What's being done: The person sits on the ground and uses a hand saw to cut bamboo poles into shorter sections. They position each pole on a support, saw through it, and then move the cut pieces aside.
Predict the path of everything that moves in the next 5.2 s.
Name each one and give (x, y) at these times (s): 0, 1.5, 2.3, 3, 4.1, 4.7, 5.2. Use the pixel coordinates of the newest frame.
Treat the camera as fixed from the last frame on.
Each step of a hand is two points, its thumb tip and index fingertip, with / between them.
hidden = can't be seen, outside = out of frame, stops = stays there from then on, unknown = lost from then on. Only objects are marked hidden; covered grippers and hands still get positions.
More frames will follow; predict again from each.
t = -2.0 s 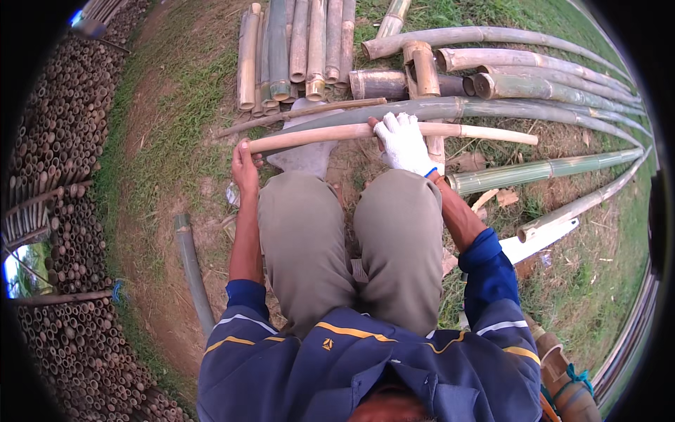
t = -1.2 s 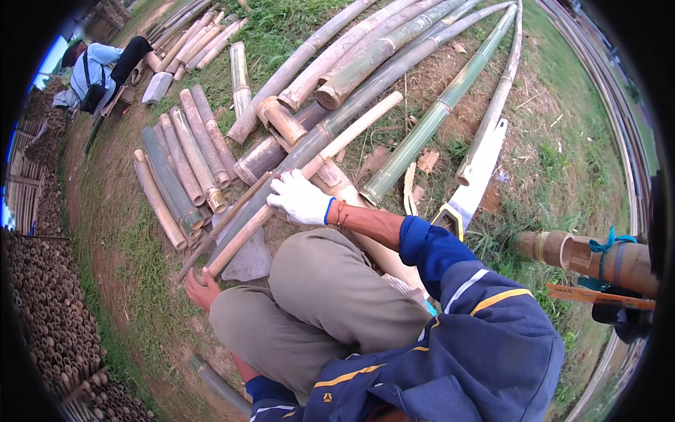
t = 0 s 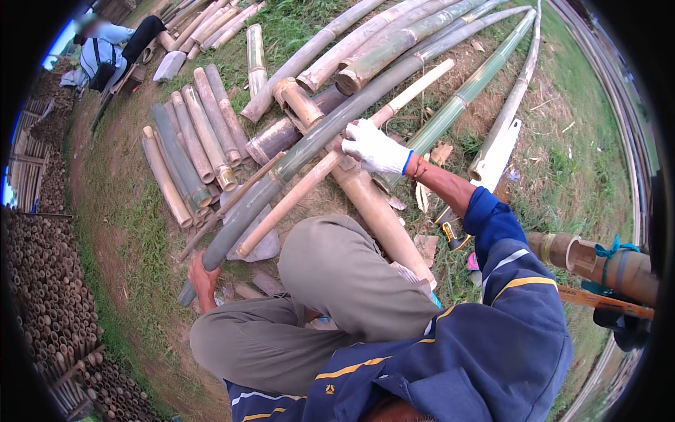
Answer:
long pale bamboo strip: (333, 158) (323, 149) (330, 137) (300, 164) (296, 169) (316, 177) (401, 183)
long grey-green bamboo pole: (340, 117) (336, 119) (361, 100) (312, 137) (300, 147) (322, 132) (349, 112)
left hand: (217, 269)/(202, 252) (217, 275)/(203, 258) (215, 272)/(203, 255) (219, 265)/(206, 251) (223, 263)/(206, 250) (235, 228)/(226, 226) (237, 231)/(227, 229)
right hand: (356, 157)/(342, 150) (338, 147)/(330, 139) (338, 146)/(328, 139) (345, 139)/(329, 133) (345, 138)/(328, 132) (357, 156)/(342, 150) (423, 187)/(413, 177)

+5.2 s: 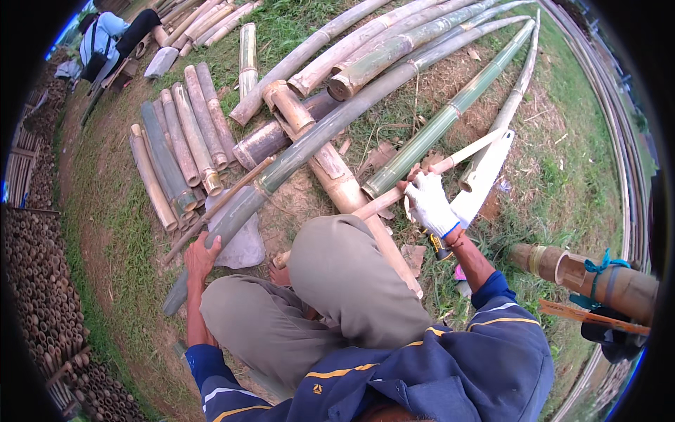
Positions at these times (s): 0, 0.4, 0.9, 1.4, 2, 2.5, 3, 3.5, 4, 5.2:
long pale bamboo strip: (389, 197) (395, 236) (410, 301) stops
long grey-green bamboo pole: (337, 119) (363, 112) (368, 106) (369, 106) (374, 103) (373, 102) (374, 104) (375, 104) (368, 99) (359, 94)
hand saw with black and yellow handle: (474, 194) (474, 194) (474, 194) (465, 207) (489, 237) (427, 176) (292, 231) (303, 217) (331, 197) (516, 154)
left hand: (220, 238)/(209, 235) (274, 191)/(255, 194) (280, 178)/(262, 179) (291, 201)/(273, 183) (296, 194)/(281, 172) (295, 194)/(279, 172) (296, 194)/(279, 176) (293, 196)/(277, 175) (284, 185)/(268, 163) (283, 178)/(265, 163)
right hand: (410, 198)/(400, 187) (408, 246)/(406, 233) (429, 254)/(440, 240) (429, 237)/(441, 224) (484, 230)/(491, 229) (440, 253)/(460, 232) (371, 254)/(371, 228) (364, 248)/(365, 224) (360, 247)/(360, 222) (470, 206)/(489, 193)

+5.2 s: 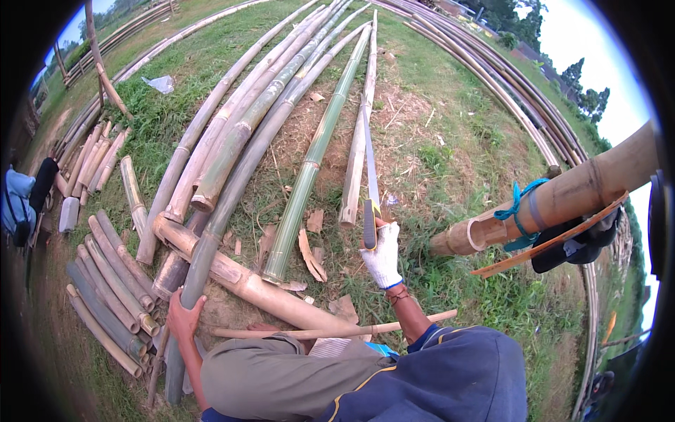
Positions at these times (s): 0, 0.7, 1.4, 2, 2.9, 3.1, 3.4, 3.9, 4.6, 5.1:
short brown split bamboo slat: (158, 361) (156, 344) (184, 359) (193, 327) (206, 344) (215, 333) (246, 310) (293, 308) (293, 337) (293, 337)
long grey-green bamboo pole: (230, 195) (233, 201) (233, 201) (233, 201) (230, 209) (234, 200) (237, 196) (241, 188) (248, 170) (249, 172)
hand saw with black and yellow handle: (372, 179) (383, 218) stops
left hand: (201, 297)/(182, 289) (173, 293)/(164, 288) (249, 255)/(235, 241) (233, 257)/(229, 242) (224, 267)/(221, 264) (220, 266)/(215, 255) (207, 306)/(185, 290) (200, 311)/(182, 300) (207, 291)/(188, 281) (208, 291)/(187, 279)
right hand: (367, 242)/(378, 221) (370, 270)/(375, 253) (300, 293)/(292, 276) (224, 276)/(214, 275) (227, 266)/(215, 269) (239, 264)/(235, 263) (293, 245)/(289, 242) (364, 269)/(359, 269) (367, 259)/(365, 257) (364, 268)/(370, 253)

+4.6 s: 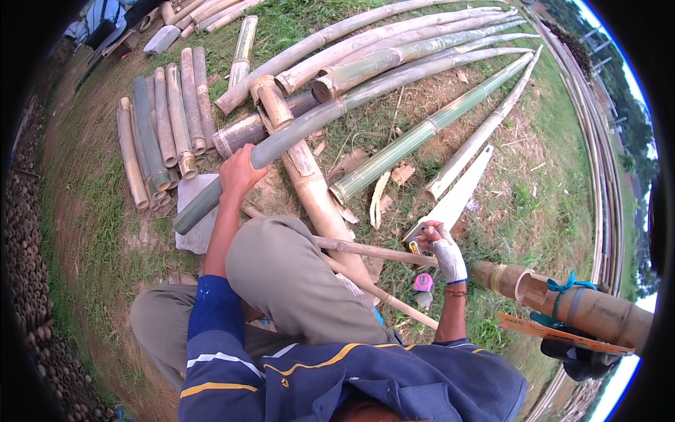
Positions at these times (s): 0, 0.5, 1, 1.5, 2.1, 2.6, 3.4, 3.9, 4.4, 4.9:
hand saw with black and yellow handle: (451, 206) (449, 207) (452, 204) (451, 206) (454, 202) (383, 134) (301, 170) (312, 193) (267, 132) (286, 166)
right hand: (425, 233)/(423, 230) (408, 240)/(420, 231) (428, 238)/(442, 229) (417, 241)/(428, 233) (423, 235)/(433, 231) (387, 234)/(403, 209) (335, 236)/(337, 210) (354, 269)/(358, 237) (303, 193)/(302, 166) (321, 226)/(323, 197)

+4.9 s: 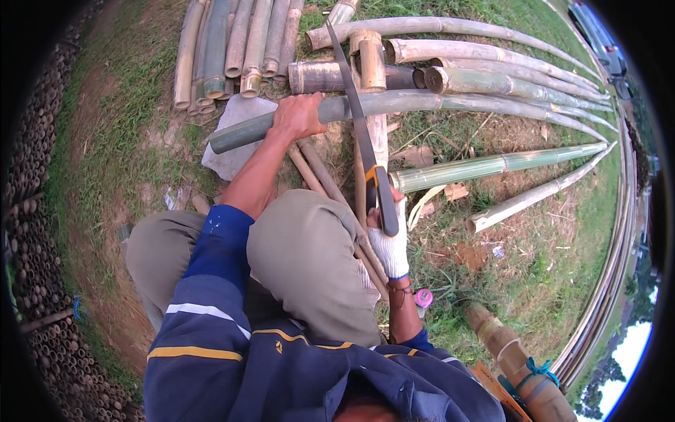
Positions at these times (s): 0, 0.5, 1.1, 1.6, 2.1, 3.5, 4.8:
hand saw with black and yellow handle: (362, 132) (374, 186) (376, 184) (376, 203) (362, 161) (377, 203) (356, 132)
right hand: (370, 209)/(386, 182) (378, 264)/(392, 240) (383, 271)/(400, 248) (380, 289)/(397, 268) (375, 248)/(386, 222) (384, 271)/(395, 249) (369, 215)/(381, 188)

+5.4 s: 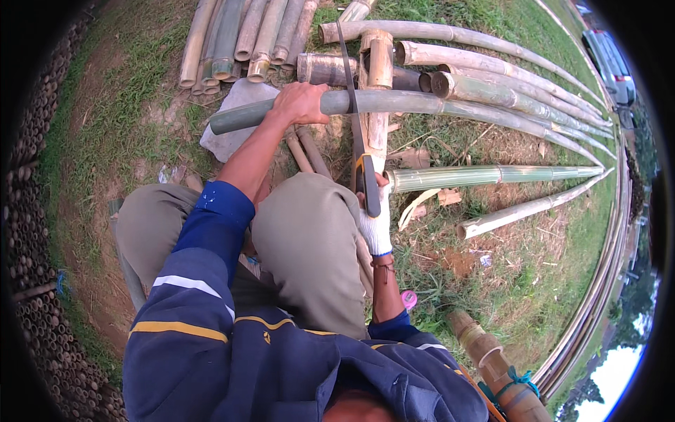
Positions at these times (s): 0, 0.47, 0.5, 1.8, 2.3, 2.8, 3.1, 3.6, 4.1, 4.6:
hand saw with black and yellow handle: (355, 124) (367, 198) (365, 183) (359, 154) (360, 195) (354, 174) (359, 128) (351, 141) (357, 101) (362, 104)
short grey-green bamboo section: hidden hidden hidden hidden hidden (276, 110) (279, 107) (252, 85) (171, 199) (193, 235)
left hand: (324, 118)/(325, 89) (321, 122)/(323, 93) (323, 122)/(325, 92) (325, 119)/(326, 92) (328, 118)/(330, 92) (333, 116)/(335, 93) (333, 116)/(334, 93) (310, 71)/(310, 41) (191, 132)/(170, 121) (208, 184)/(180, 171)
right hand: (362, 198)/(378, 175) (369, 279)/(383, 258) (368, 259)/(382, 238) (361, 227)/(375, 210) (360, 270)/(373, 247) (350, 250)/(366, 224) (351, 195)/(369, 172) (355, 210)/(364, 196) (394, 239)/(403, 229) (401, 241)/(410, 232)

